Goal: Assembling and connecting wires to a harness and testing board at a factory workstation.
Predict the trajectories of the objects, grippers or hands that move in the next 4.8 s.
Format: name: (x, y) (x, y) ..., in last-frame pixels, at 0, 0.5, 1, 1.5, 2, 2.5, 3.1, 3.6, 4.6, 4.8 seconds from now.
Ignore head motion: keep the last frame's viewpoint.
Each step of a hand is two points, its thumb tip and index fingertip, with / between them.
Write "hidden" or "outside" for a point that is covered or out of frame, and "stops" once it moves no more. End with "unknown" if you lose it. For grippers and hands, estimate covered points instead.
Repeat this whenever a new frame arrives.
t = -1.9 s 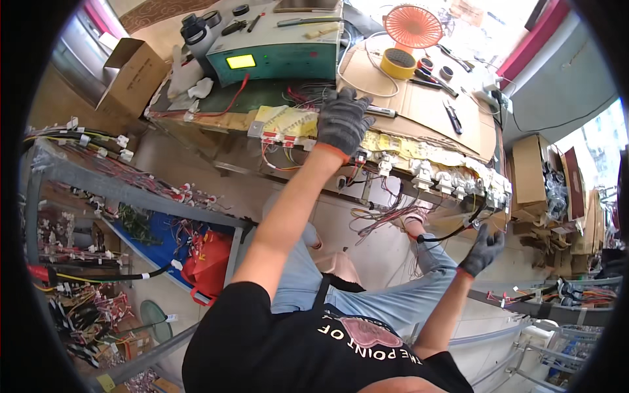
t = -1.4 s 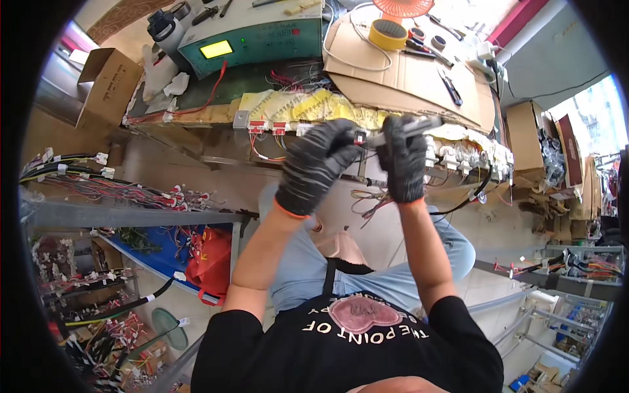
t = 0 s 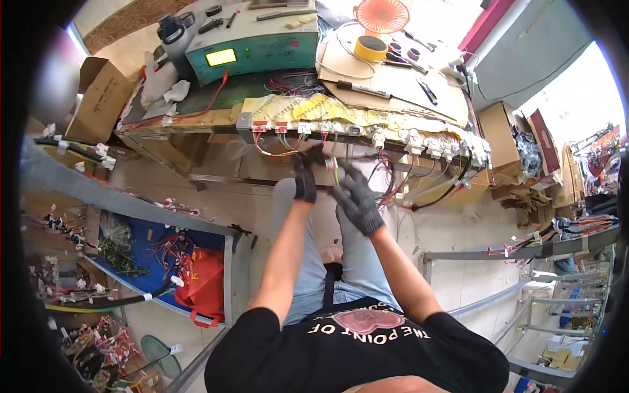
multicolored wire harness: (383, 177) (366, 202) (388, 222) (370, 317) (356, 278) (527, 268) hidden hidden hidden hidden
left hand: (304, 168)/(309, 160) (295, 286)/(294, 278) (339, 223)/(330, 204) (349, 332)/(351, 318) (327, 275)/(315, 269) (569, 224)/(566, 230) (614, 222)/(613, 217) (305, 58)/(310, 9) unknown
right hand: (337, 188)/(335, 179) (405, 186)/(408, 166) (525, 182)/(502, 165) (428, 267)/(428, 256) (472, 181)/(474, 180) (461, 270)/(472, 250) unknown

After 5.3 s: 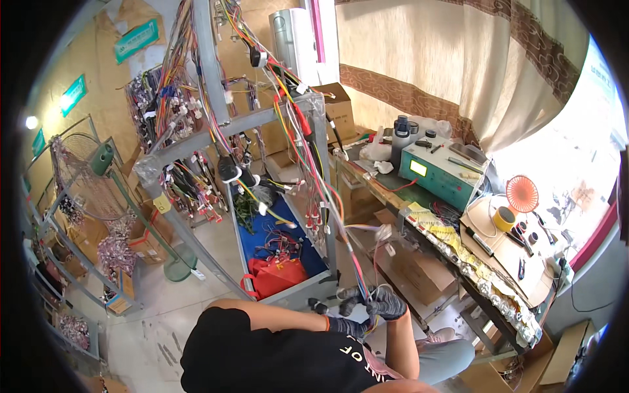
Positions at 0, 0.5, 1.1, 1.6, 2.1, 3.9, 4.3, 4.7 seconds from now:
multicolored wire harness: (344, 241) (382, 272) (403, 306) (434, 320) (370, 373) (349, 357) (339, 344) (332, 315)
left hand: (365, 303)/(372, 306) (337, 285)/(339, 278) (359, 296)/(358, 290) (357, 270)/(367, 261) (321, 323)/(326, 320) (328, 306)/(332, 304) (321, 284)/(332, 273) (321, 288)/(338, 270)
right hand: (362, 311)/(356, 302) (445, 240)/(440, 237) (461, 312)/(475, 309) unknown

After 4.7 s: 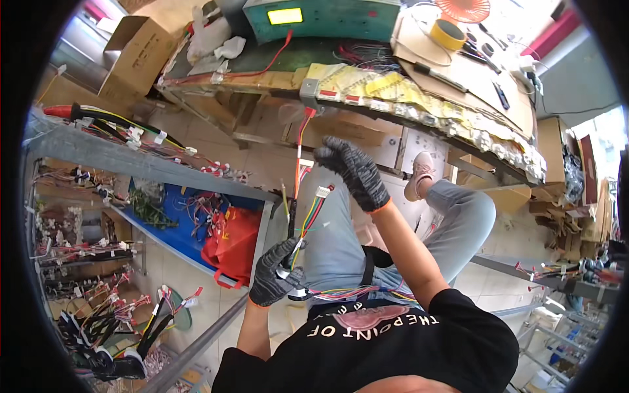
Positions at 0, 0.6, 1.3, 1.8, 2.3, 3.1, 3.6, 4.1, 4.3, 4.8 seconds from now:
multicolored wire harness: (339, 292) (320, 272) (312, 255) (334, 257) (347, 243) (355, 226) (338, 252) (344, 246) stops
left hand: (297, 269)/(294, 239) (296, 258)/(299, 229) (293, 244)/(290, 209) (318, 236)/(323, 215) (337, 215)/(344, 201) (341, 192)/(345, 185) (352, 193)/(355, 203) (347, 190)/(347, 204) stops
right hand: (341, 153)/(325, 142) (316, 134)/(316, 125) (329, 122)/(328, 127) (349, 165)/(347, 157) (358, 144)/(335, 141) (349, 141)/(349, 135) (355, 154)/(358, 142) (353, 125)/(347, 126) (347, 126)/(342, 127) (347, 125)/(344, 124)

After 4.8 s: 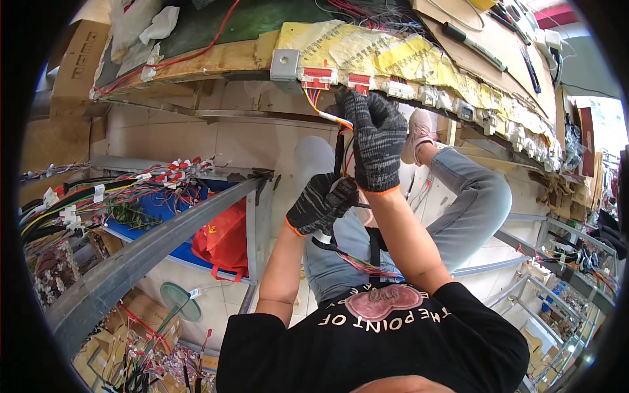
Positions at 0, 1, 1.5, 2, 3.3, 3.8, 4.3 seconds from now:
multicolored wire harness: (359, 264) (365, 258) (367, 257) (371, 254) (398, 255) (397, 251) (395, 250)
left hand: (354, 183)/(352, 199) (349, 171)/(349, 181) (359, 173)/(358, 179) (359, 169)/(359, 176) (341, 153)/(365, 180) (368, 170)/(375, 176) (371, 165)/(380, 168)
right hand: (351, 102)/(345, 99) (367, 121)/(354, 106) (387, 112)/(379, 105) (409, 122)/(406, 107) (442, 145)/(430, 132) (418, 123)/(405, 119) (443, 137)/(432, 126)

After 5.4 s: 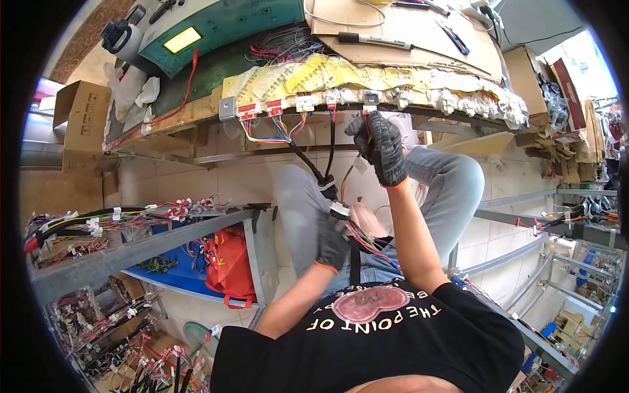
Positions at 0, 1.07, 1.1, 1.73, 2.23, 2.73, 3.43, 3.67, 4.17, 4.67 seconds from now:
multicolored wire harness: (364, 239) (390, 227) (390, 228) (370, 170) (367, 183) (383, 198) (416, 200) (433, 196) (434, 175) (445, 167)
left hand: (326, 211)/(338, 207) (339, 184)/(347, 208) (338, 185)/(347, 209) (408, 241)/(417, 239) (429, 209)/(434, 207) (427, 213)/(422, 207) (421, 215)/(424, 205) (417, 199)/(419, 176) (422, 163)/(409, 140) (444, 144)/(436, 132)
right hand: (372, 113)/(351, 133) (430, 207)/(420, 197) (421, 199)/(410, 189) (391, 124)/(388, 123) (423, 166)/(423, 160) (383, 242)/(386, 234) (466, 177)/(472, 168) (468, 152)/(470, 141) (483, 145)/(469, 125) (462, 132)/(467, 124)

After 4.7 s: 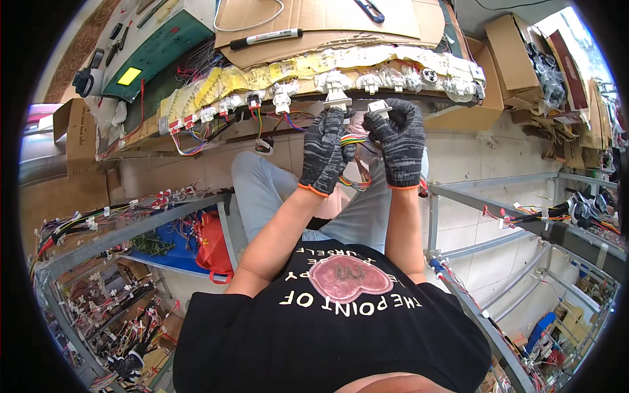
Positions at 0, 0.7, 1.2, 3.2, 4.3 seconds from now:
multicolored wire harness: (356, 152) (364, 150) (311, 163) (347, 194) (334, 193)
left hand: (350, 129)/(348, 116) (337, 106)/(319, 110) (387, 189)/(374, 178) (451, 186)/(412, 145) (445, 183)/(434, 184)
right hand: (375, 113)/(387, 102) (361, 168)/(372, 159) (342, 224)/(341, 205) (379, 182)/(380, 171) (370, 246)/(350, 237)

